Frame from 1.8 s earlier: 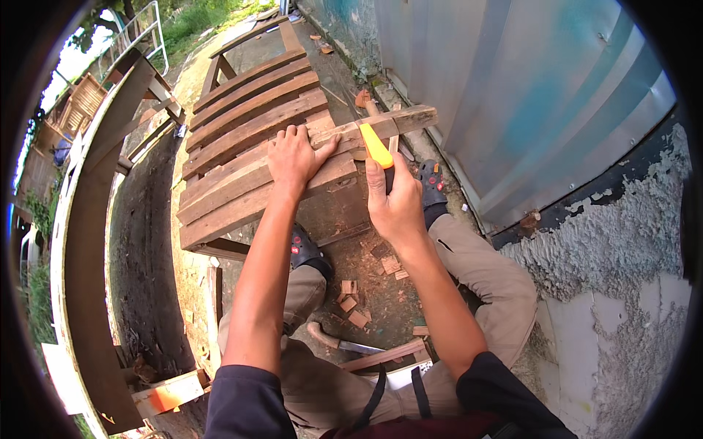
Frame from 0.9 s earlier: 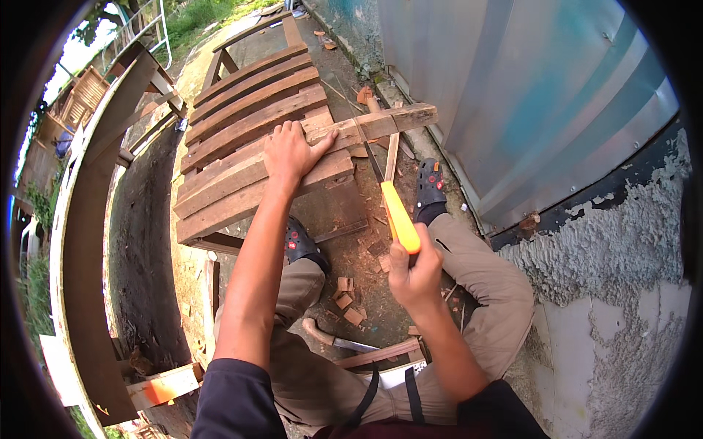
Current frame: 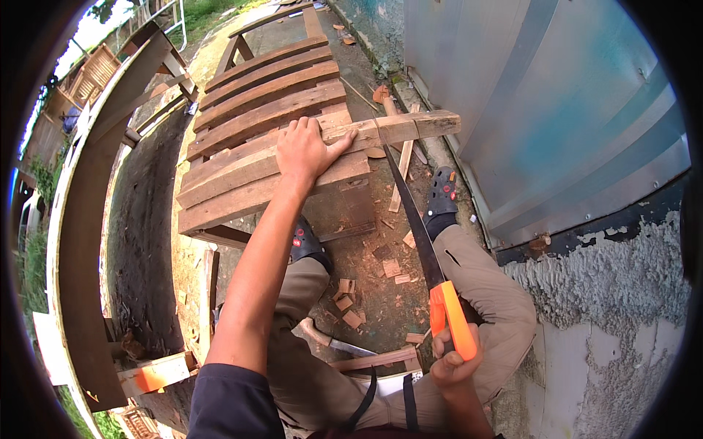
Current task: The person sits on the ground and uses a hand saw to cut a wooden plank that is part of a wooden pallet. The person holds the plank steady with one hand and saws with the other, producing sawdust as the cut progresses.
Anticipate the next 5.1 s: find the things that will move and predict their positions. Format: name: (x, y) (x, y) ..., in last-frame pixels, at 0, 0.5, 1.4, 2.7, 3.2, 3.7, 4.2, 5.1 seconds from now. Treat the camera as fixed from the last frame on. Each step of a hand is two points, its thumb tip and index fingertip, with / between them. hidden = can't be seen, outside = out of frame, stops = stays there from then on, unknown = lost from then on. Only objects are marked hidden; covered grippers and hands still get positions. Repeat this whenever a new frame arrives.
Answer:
hand saw with orange-yellow handle: (424, 248) (399, 203) (413, 252) (400, 195) (408, 298) (415, 300) (410, 299) (415, 304)
long wooden plank with white paint patch: (319, 146) (314, 141) (321, 144) (310, 148) (308, 146) (317, 142) (316, 144) (312, 125)
left hand: (354, 136)/(315, 134) (342, 131)/(306, 131) (352, 135)/(314, 135) (354, 130)/(315, 127) (340, 129)/(314, 115) (372, 136)/(346, 116) (364, 137)/(346, 117) (369, 113)/(344, 98)
right hand: (438, 344)/(441, 331) (394, 262)/(408, 262) (419, 351)/(427, 329) (405, 256)/(404, 260) (414, 356)/(416, 354) (416, 348)/(417, 347) stops

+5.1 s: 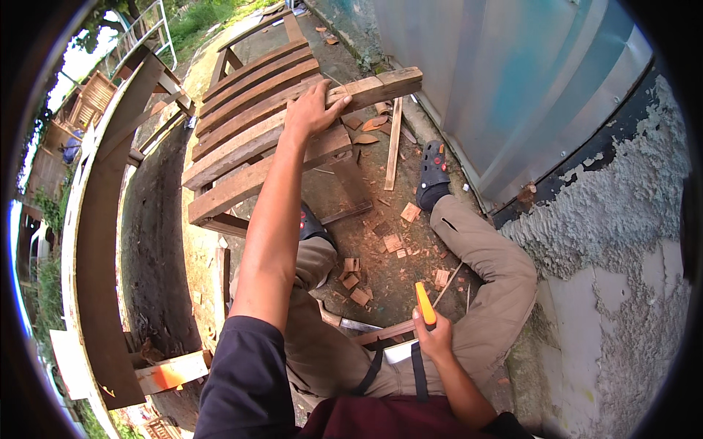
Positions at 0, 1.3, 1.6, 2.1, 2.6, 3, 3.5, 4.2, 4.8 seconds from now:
hand saw with orange-yellow handle: (414, 269) (406, 270) (408, 268) (411, 268) (408, 266) (426, 250) (389, 176) (395, 200) (406, 177)
long wooden plank with white paint patch: (301, 114) (299, 108) (300, 108) (299, 114) (300, 128) stops
left hand: (348, 97)/(327, 88) (327, 66)/(322, 79) (324, 68)/(317, 84) (353, 107)/(316, 95) (356, 114)/(317, 104) (347, 107)/(318, 106) (339, 103)/(325, 103) (345, 103)/(328, 100) (347, 105)/(327, 102)
right hand: (415, 313)/(417, 312) (413, 314)/(416, 316) (414, 314)/(416, 317) (415, 311)/(418, 313) (414, 310)/(417, 314) (425, 315)/(426, 318) (403, 248)/(405, 249) (407, 277)/(410, 277) (415, 294)/(427, 266)

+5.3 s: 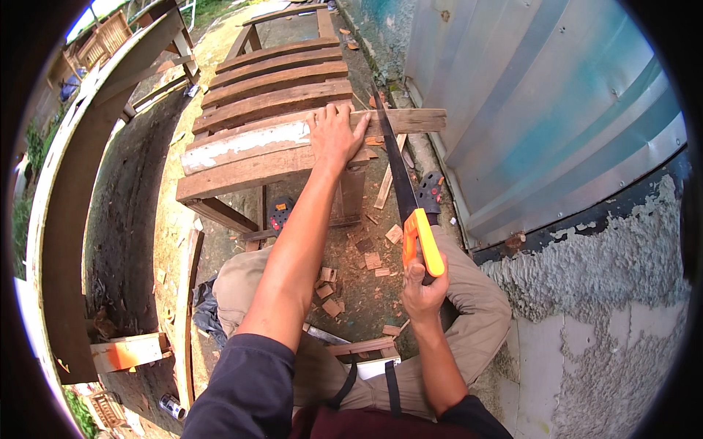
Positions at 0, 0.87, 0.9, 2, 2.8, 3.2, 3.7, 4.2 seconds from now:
hand saw with orange-yellow handle: (402, 187) (402, 171) (400, 169) (400, 203) (401, 187) (405, 204) (396, 185) (388, 110)
right hand: (413, 265)/(417, 249) (406, 237)/(413, 244) (405, 235)/(411, 242) (406, 271)/(413, 270) (407, 251)/(409, 259) (412, 273)/(411, 274) (400, 246)/(405, 244) (390, 143)/(393, 146)

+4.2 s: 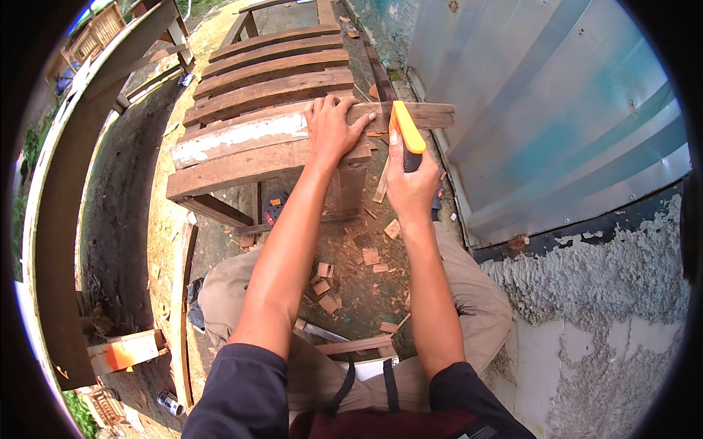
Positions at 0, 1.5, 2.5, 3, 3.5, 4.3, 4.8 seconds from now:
hand saw with orange-yellow handle: (390, 104) (383, 104) (391, 127) (400, 224) (394, 114) (393, 152) (394, 185)
left hand: (371, 117)/(350, 102) (335, 127)/(300, 111) (338, 127)/(298, 116) (338, 127)/(299, 114) (342, 126)/(303, 113) (339, 118)/(301, 111) (329, 127)/(298, 113)
right hand: (392, 141)/(394, 143) (382, 154)/(384, 168) (387, 172)/(388, 188) (400, 294)/(399, 300) (399, 152)/(398, 169) (399, 215)/(399, 227) (393, 249)/(394, 257)

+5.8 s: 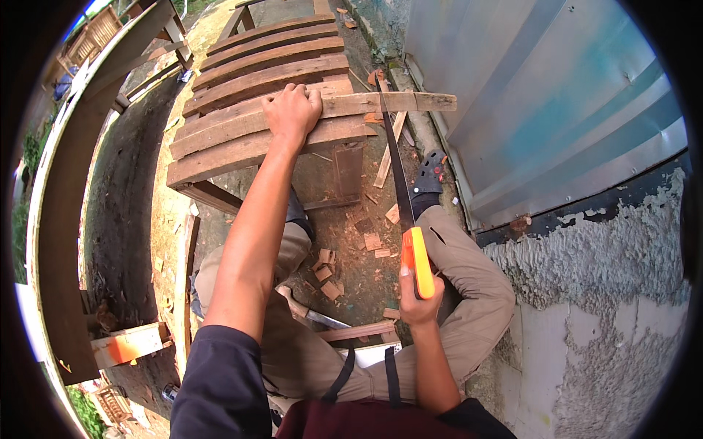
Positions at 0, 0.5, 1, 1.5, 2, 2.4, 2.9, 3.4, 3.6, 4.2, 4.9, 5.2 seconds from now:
hand saw with orange-yellow handle: (402, 198) (390, 101) (388, 91) (397, 154) (391, 104) (395, 166) (387, 86) (401, 243) (420, 211) (384, 248) stops
long wooden plank with white paint patch: (311, 112) (313, 111) (315, 109) (310, 111) (315, 112) (311, 111) (315, 110) (314, 112) (315, 113) (324, 107) (320, 105) (321, 103)
left hand: (311, 90)/(302, 94) (314, 92)/(304, 96) (329, 87)/(316, 89) (328, 84)/(317, 90) (333, 85)/(320, 90) (327, 83)/(313, 91) (330, 83)/(318, 90) (328, 88)/(316, 94) (329, 87)/(317, 94) (349, 116)/(319, 96) stops
right hand: (402, 272)/(403, 282) (396, 147)/(399, 168) (387, 134)/(391, 153) (396, 224)/(398, 239) (394, 155)/(394, 169) (395, 235)/(396, 245) (388, 131)/(390, 148) (403, 312)/(403, 321) (414, 270)/(417, 274) (381, 294)/(380, 300) stops

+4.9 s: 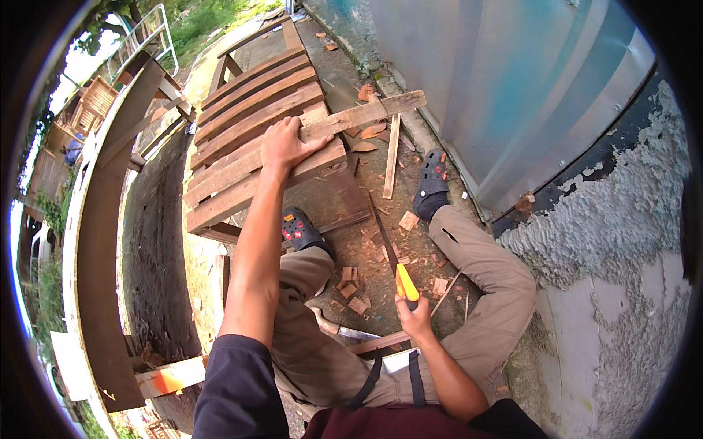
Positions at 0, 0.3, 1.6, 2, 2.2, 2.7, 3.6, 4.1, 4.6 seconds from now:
hand saw with orange-yellow handle: (391, 252) (392, 253) (396, 219) (381, 173) (375, 167) (403, 229) (413, 211) (379, 159) (392, 209)
right hand: (397, 296)/(398, 308) (398, 296)/(400, 307) (404, 295)/(406, 299) (392, 239)/(397, 246) (382, 225)/(389, 232) (411, 300)/(413, 304) (416, 296)/(415, 301) (392, 222)/(397, 230) (404, 273)/(407, 277)

